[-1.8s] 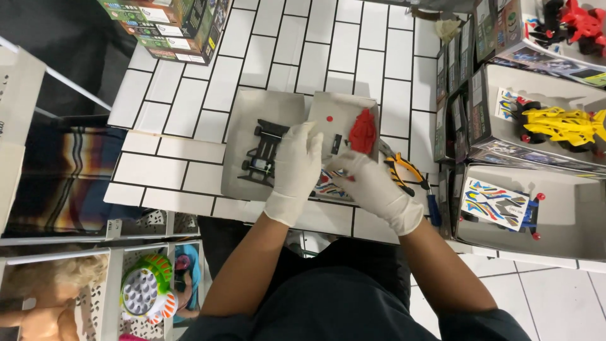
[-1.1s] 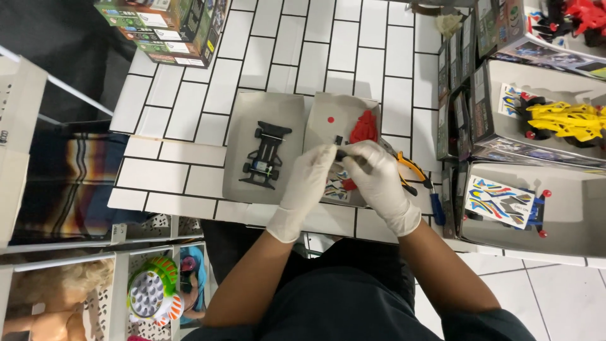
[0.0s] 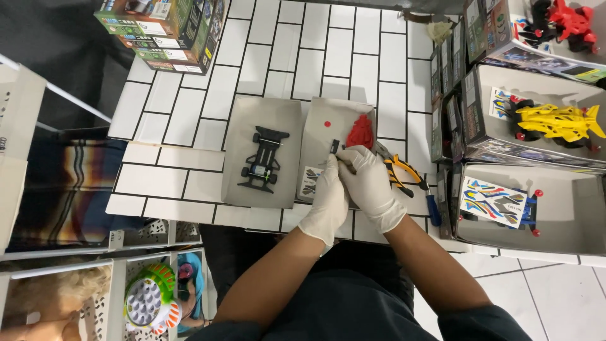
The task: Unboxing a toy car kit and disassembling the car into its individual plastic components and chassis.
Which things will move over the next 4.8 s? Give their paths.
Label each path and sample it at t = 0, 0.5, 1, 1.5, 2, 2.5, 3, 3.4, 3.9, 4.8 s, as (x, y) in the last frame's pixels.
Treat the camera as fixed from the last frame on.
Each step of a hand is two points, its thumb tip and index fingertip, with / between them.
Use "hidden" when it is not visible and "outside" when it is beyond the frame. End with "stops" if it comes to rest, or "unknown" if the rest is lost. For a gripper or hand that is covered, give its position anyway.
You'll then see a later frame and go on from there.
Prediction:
black toy car chassis: (264, 158) (264, 158) (264, 150) (282, 141) (315, 121) (276, 141) (253, 154) stops
small black wheel: hidden hidden hidden hidden (356, 131) (349, 138) (342, 145) (337, 150) (332, 145) hidden
small black wheel: (245, 171) (245, 171) (263, 148) (283, 121) (307, 91) (280, 115) (265, 135) stops
small black wheel: (274, 178) (274, 178) (276, 164) (279, 146) (283, 126) (252, 129) (238, 139) stops
small green gear: (268, 176) (268, 176) (274, 159) (280, 140) (287, 119) (259, 127) (244, 139) stops
small electric motor: (259, 170) (259, 170) (271, 153) (285, 134) (301, 111) (270, 126) (252, 142) stops
left hand: (337, 146)/(350, 153) (328, 148)/(343, 157) (274, 156)/(251, 141) (283, 157)/(276, 122) (304, 133)/(260, 118) (281, 136)/(262, 125) (337, 160)/(338, 138) (343, 158)/(348, 143) (336, 148)/(340, 139) (357, 147)/(351, 142)
right hand: (338, 163)/(336, 154) (352, 150)/(347, 145) (346, 155)/(341, 147) (334, 154)/(334, 134) (337, 135)/(346, 118) (359, 126)/(357, 121) (337, 153)/(332, 145) (342, 149)/(337, 162) (336, 148)/(336, 164) (341, 163)/(343, 147)

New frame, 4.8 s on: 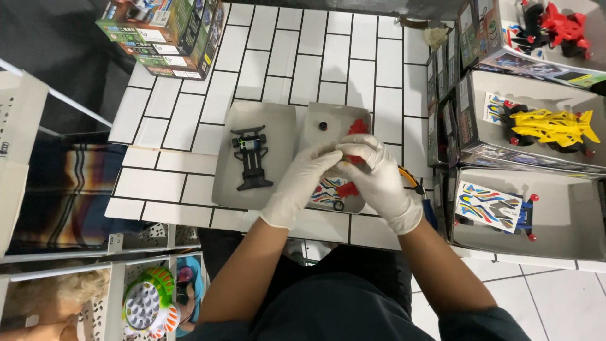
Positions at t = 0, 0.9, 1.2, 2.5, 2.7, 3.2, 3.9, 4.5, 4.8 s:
black toy car chassis: (251, 157) (251, 157) (251, 157) (251, 157) (250, 153) (252, 149) (331, 157) (331, 167) (329, 167)
small black wheel: (263, 138) (263, 138) (263, 138) (261, 138) (260, 138) (261, 137) (354, 139) (354, 151) (350, 152)
small black wheel: (236, 143) (236, 143) (236, 143) hidden hidden hidden (316, 132) (312, 146) (311, 146)
small green gear: (241, 142) (241, 142) (241, 142) hidden hidden hidden (324, 134) (320, 147) (318, 148)
small electric motor: (250, 145) (250, 145) (250, 145) (249, 144) (249, 144) (250, 142) (333, 144) hidden hidden
left hand: (351, 150)/(347, 145) (336, 145)/(348, 148) (330, 143)/(343, 147) (266, 140)/(257, 130) (259, 153)/(235, 142) (263, 160)/(224, 139) (347, 161)/(300, 109) (336, 150)/(326, 137) (332, 147)/(325, 137)
right hand: (336, 166)/(339, 150) (341, 159)/(339, 153) (334, 157)/(332, 153) (357, 139)/(348, 136) (354, 143)/(348, 145) (341, 158)/(336, 160) (349, 141)/(345, 135) (343, 151)/(341, 146) (340, 152)/(336, 150)

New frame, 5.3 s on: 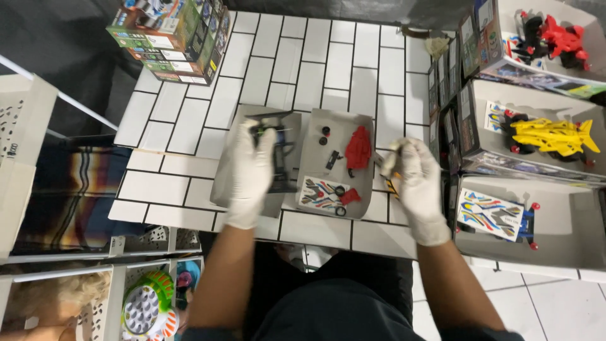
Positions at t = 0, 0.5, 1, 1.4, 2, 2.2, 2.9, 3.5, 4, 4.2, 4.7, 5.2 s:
black toy car chassis: (275, 152) (263, 159) (263, 152) (263, 152) (263, 152) (259, 153) (252, 152) (280, 163) (344, 167) (336, 139) (315, 162) (312, 163)
small black wheel: (356, 165) (357, 168) (349, 170) (342, 172) (333, 174) (333, 174) (328, 182) (337, 160) hidden hidden hidden (339, 157)
small black wheel: hidden hidden hidden hidden hidden hidden hidden (279, 141) hidden hidden hidden (363, 163)
small green gear: (298, 152) (276, 148) (257, 144) (257, 144) (256, 141) (255, 140) (254, 137) (286, 142) (309, 155) (318, 161) (342, 176) (337, 176)
small electric motor: hidden hidden (262, 150) (262, 150) (262, 149) (261, 149) (260, 145) (296, 151) (335, 154) (351, 155) (331, 179) (324, 176)
left hand: (286, 137)/(275, 130) (269, 146)/(239, 126) (360, 160)/(363, 155) (350, 156)/(355, 155) (270, 145)/(265, 135) (265, 156)/(242, 141) (267, 157)/(243, 140) (316, 162)/(285, 141) (339, 172)/(326, 112) (299, 141)/(265, 129) (339, 156)/(333, 156) (332, 147)/(331, 147)
right hand: (395, 148)/(382, 148) (357, 170)/(349, 157) (348, 172)/(351, 166) (348, 171)/(348, 164) (355, 162)/(347, 158) (338, 173)/(335, 159) (330, 193)/(330, 178) (346, 164)/(339, 152) (346, 157)/(346, 138) (361, 147)/(367, 131) (343, 174)/(342, 161) (367, 153)/(361, 150)

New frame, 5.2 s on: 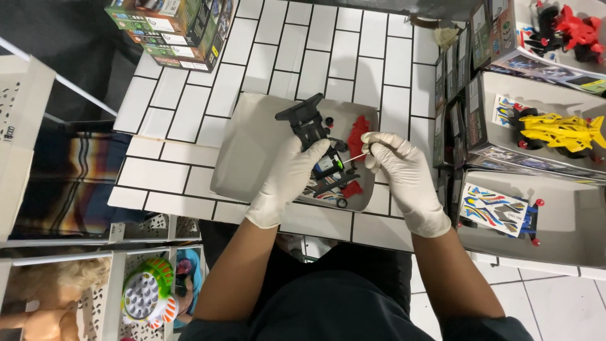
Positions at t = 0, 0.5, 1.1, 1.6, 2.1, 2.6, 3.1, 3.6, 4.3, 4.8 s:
black toy car chassis: (317, 144) (318, 147) (324, 139) (326, 151) (326, 153) (324, 153) (327, 148) (302, 136) (310, 132) (269, 129)
thin metal axle: (354, 158) (350, 157) (349, 154) (347, 170) (348, 172) (346, 175) (349, 178) (345, 173) (341, 168) (355, 152)
small green gear: (339, 164) (338, 159) (339, 153) (337, 170) (338, 172) (336, 174) hidden hidden hidden (335, 151)
left hand: (336, 134)/(334, 135) (342, 136)/(334, 143) (334, 132)/(332, 134) (345, 147)/(345, 145) (345, 149)/(342, 145) (348, 146)/(342, 138) (358, 181)/(341, 135) (325, 168)/(319, 131) (351, 140)/(334, 135) (291, 126)/(270, 114)
right hand: (370, 141)/(364, 138) (369, 142)/(359, 147) (355, 149)/(354, 152) (346, 166)/(353, 180) (348, 167)/(359, 188) (354, 174)/(351, 180) (356, 176)/(357, 183) (397, 164)/(392, 174) (335, 164)/(335, 154) (355, 158)/(356, 139)

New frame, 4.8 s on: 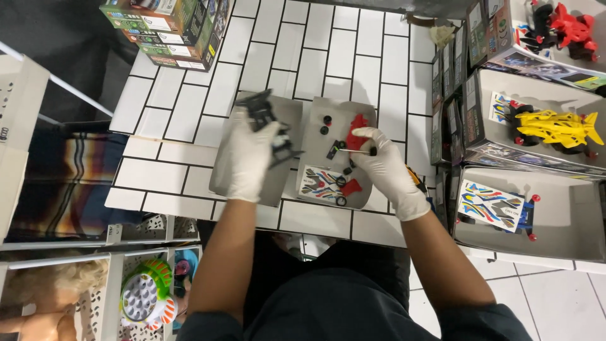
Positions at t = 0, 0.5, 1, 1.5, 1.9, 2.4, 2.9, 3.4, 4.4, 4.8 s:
black toy car chassis: (268, 129) (251, 135) (251, 135) (251, 135) (251, 135) (251, 135) (249, 129) (263, 131) (325, 146) (324, 147)
small black wheel: (373, 151) (368, 150) (364, 149) (358, 149) (351, 149) (343, 150) (339, 133) stops
thin metal axle: (354, 151) (348, 155) (334, 152) (319, 149) stops
small electric motor: hidden (254, 147) (254, 147) (254, 147) (254, 147) (254, 147) hidden hidden (323, 170) (323, 174)
left hand: (290, 125)/(268, 114) (348, 158)/(339, 147) (313, 143)/(315, 146) (351, 140)/(354, 134) (352, 144)/(352, 146) (335, 142)/(355, 150) (261, 136)/(244, 121) (264, 139)/(247, 129) (322, 145)/(323, 133) (315, 143)/(314, 131)
right hand: (355, 156)/(355, 138) (356, 151)/(347, 157) (438, 126)/(429, 127) (360, 149)/(363, 142) (346, 160)/(346, 152) (350, 153)/(347, 148) (351, 153)/(344, 144) (339, 159)/(336, 158) (336, 169)/(335, 164) (336, 178)/(334, 168)

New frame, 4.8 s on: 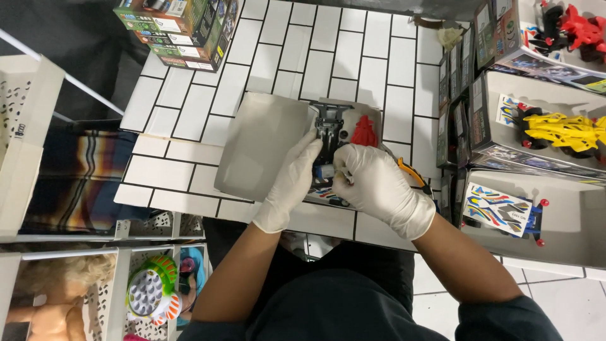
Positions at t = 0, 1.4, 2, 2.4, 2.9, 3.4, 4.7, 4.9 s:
black toy car chassis: (328, 145) (258, 134) stops
yellow-handled pliers: hidden (401, 161) (373, 186) (377, 187) (361, 186) (377, 180) (362, 188) (357, 190)
small electric motor: (327, 171) (340, 162) (337, 159) (343, 167) (335, 158) (340, 155) hidden hidden
left hand: (319, 141)/(319, 129) (340, 166)/(350, 163) (339, 166)/(353, 155) (343, 165)/(355, 168) (335, 158)/(346, 163) (342, 151)/(349, 158) (337, 151)/(344, 166) (336, 150)/(343, 163)
right hand: (339, 176)/(337, 166) (399, 175)/(410, 161) (380, 209)/(367, 185) (379, 203)/(366, 189) (359, 204)/(358, 187) (377, 196)/(371, 177) (359, 202)/(362, 188) (349, 206)/(356, 189)

